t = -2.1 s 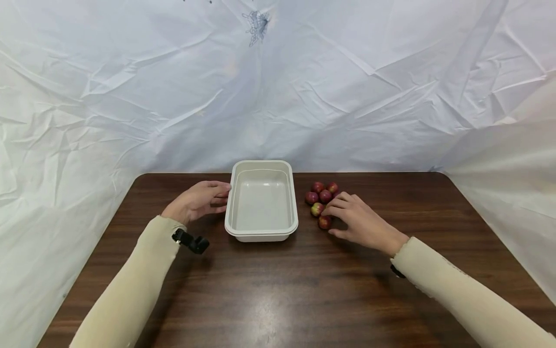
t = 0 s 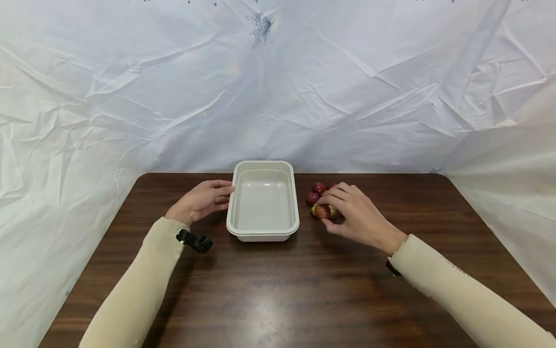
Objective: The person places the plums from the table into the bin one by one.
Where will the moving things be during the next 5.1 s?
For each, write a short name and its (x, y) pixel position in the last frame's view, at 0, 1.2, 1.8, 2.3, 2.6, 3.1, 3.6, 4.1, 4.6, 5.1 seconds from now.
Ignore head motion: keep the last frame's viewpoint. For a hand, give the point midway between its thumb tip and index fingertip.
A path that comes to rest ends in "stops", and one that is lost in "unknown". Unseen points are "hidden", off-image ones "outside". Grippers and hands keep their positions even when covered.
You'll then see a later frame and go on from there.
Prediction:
red plum: (322, 211) (287, 195) (276, 196) (276, 199) (275, 207) (276, 218) stops
right hand: (324, 214) (287, 198) (277, 200) (278, 201) (275, 201) (279, 198) (300, 197) (324, 201) (343, 209) (351, 210)

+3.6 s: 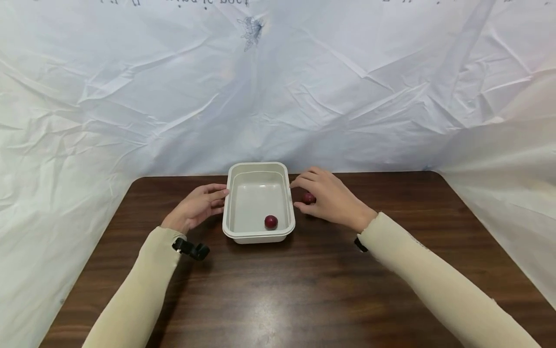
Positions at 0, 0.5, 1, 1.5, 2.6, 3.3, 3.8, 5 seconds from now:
red and yellow plum: hidden hidden (344, 207) (344, 207) (344, 208) (343, 205) (335, 198) (301, 190)
right hand: (294, 197) (318, 201) (338, 209) (346, 209) (345, 211) (344, 208) (337, 200) (300, 193)

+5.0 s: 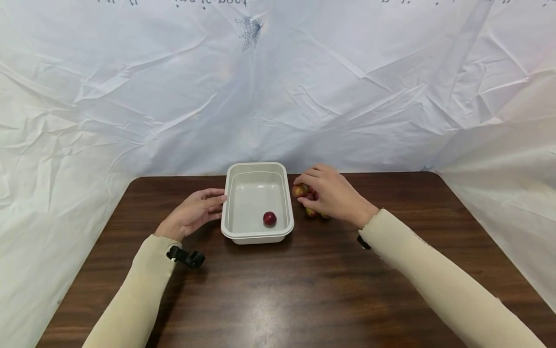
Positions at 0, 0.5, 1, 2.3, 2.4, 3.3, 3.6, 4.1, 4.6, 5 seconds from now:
red and yellow plum: (300, 190) (288, 188) (277, 191) (275, 199) stops
right hand: (299, 193) (287, 191) (275, 194) (272, 201) (273, 198) (298, 197) (308, 200) (324, 206) (331, 212) (328, 214)

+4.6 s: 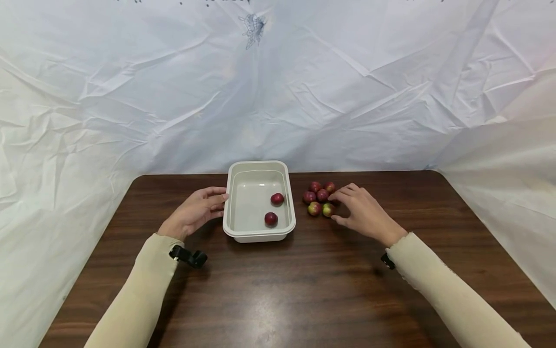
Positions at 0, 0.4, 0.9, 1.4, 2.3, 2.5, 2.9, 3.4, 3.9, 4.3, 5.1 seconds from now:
red and yellow plum: (328, 210) (328, 210) (327, 211) (330, 208) (312, 195) (307, 193) (294, 191) (282, 190) (274, 198) (273, 202) (275, 214)
right hand: (334, 211) (331, 212) (327, 215) (330, 211) (313, 198) (306, 195) (294, 193) (283, 195) (273, 202) (272, 206) (282, 197)

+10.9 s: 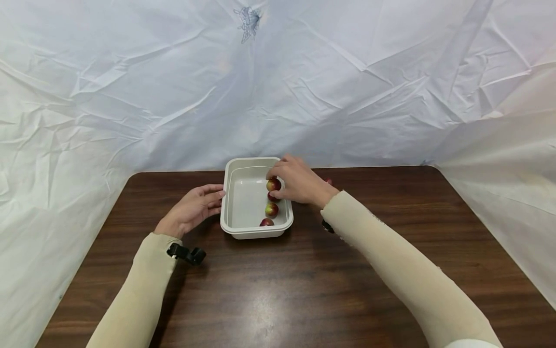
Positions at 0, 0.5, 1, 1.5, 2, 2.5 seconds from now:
red and yellow plum: (273, 185) (270, 190) (271, 196) (270, 200) (276, 203) (276, 203)
right hand: (270, 189) (266, 194) (271, 200) (270, 203) (271, 195) (291, 187)

